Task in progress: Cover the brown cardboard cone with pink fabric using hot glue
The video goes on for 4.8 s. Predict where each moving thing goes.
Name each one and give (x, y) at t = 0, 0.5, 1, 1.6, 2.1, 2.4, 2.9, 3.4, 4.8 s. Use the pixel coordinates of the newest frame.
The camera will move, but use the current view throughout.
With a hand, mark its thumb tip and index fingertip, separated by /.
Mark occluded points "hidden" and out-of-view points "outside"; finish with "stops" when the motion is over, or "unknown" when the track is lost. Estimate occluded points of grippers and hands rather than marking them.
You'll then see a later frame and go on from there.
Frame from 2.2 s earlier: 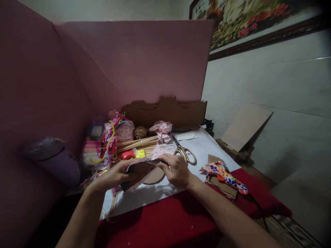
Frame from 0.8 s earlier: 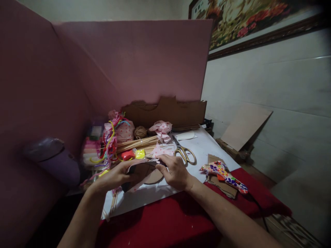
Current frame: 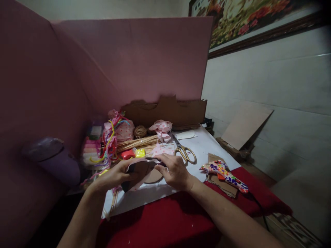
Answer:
cardboard piece covered with pink fabric: (138, 173) (139, 172) (145, 151) (147, 157) (144, 157) (144, 172) (145, 179) stops
small blue thread snips: (156, 160) (157, 159) (166, 146) (164, 151) (172, 141) (167, 144) (164, 156) (165, 158) (164, 159)
left hand: (140, 177)/(147, 162) (140, 177)/(148, 161) (134, 161)/(145, 148) (138, 161)/(151, 149) (144, 161)/(146, 148) (144, 169)/(148, 150) (145, 177)/(153, 156) (143, 177)/(151, 157) (145, 178)/(152, 159)
right hand: (155, 167)/(153, 159) (157, 164)/(155, 160) (163, 149)/(161, 151) (155, 158)/(159, 166) (170, 144)/(168, 146) (170, 144)/(165, 147) (161, 160)/(158, 157) (161, 161)/(160, 160) (160, 163)/(160, 161)

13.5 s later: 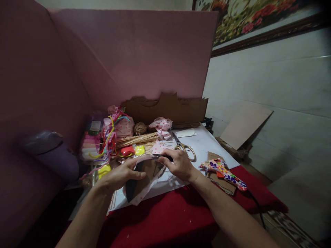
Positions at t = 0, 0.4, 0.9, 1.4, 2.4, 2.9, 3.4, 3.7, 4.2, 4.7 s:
cardboard piece covered with pink fabric: (142, 178) (140, 177) (143, 179) (143, 179) (143, 179) (143, 179) (139, 162) (130, 151) (133, 153) (133, 153)
small blue thread snips: (163, 156) (164, 156) (163, 158) (162, 158) (162, 158) (162, 157) (170, 147) (168, 148) (161, 154) (172, 160)
left hand: (146, 175)/(153, 156) (143, 173)/(151, 156) (147, 177)/(155, 158) (148, 178)/(156, 159) (148, 178)/(156, 160) (147, 178)/(156, 159) (144, 160)/(144, 148) (136, 151)/(133, 142) stops
right hand: (159, 158)/(161, 160) (160, 157)/(163, 161) (159, 161)/(161, 162) (159, 160)/(159, 162) (158, 161)/(160, 162) (159, 157)/(160, 161) (170, 150)/(172, 147) (170, 151)/(169, 147) (162, 157)/(161, 155) (162, 160)/(162, 162)

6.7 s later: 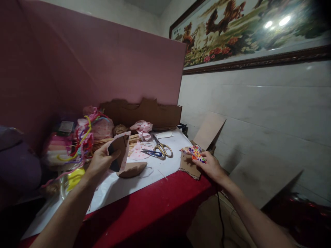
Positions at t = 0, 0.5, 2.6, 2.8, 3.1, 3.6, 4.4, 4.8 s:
cardboard piece covered with pink fabric: (119, 152) (134, 157) (134, 164) stops
floral hot glue gun: (193, 153) (197, 157) hidden (269, 95) (193, 113) (147, 138) (149, 146) (149, 144)
left hand: (124, 151)/(122, 141) (130, 163)/(140, 155) (126, 157)/(126, 154) (126, 157)/(126, 154) (126, 155)/(127, 153) (127, 158)/(128, 154) (132, 159)/(131, 164) (130, 146)/(130, 151)
right hand: (194, 160)/(199, 157) (193, 164)/(196, 164) unknown

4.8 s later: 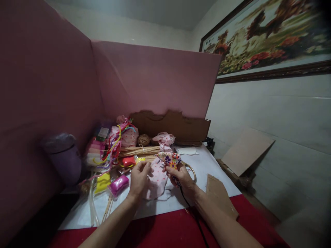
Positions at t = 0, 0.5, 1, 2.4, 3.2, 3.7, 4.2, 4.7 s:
left hand: (152, 161)/(151, 166) (155, 169)/(156, 170) (151, 166)/(152, 169) (150, 162)/(149, 167) (145, 161)/(147, 164) (150, 164)/(151, 165) (144, 159)/(145, 160) (150, 163)/(151, 162)
right hand: (167, 167)/(165, 171) (161, 174)/(161, 175) (161, 173)/(161, 174) (166, 171)/(162, 173) (164, 173)/(161, 176) (163, 175)/(161, 177) (167, 171)/(164, 171) (169, 168)/(165, 165)

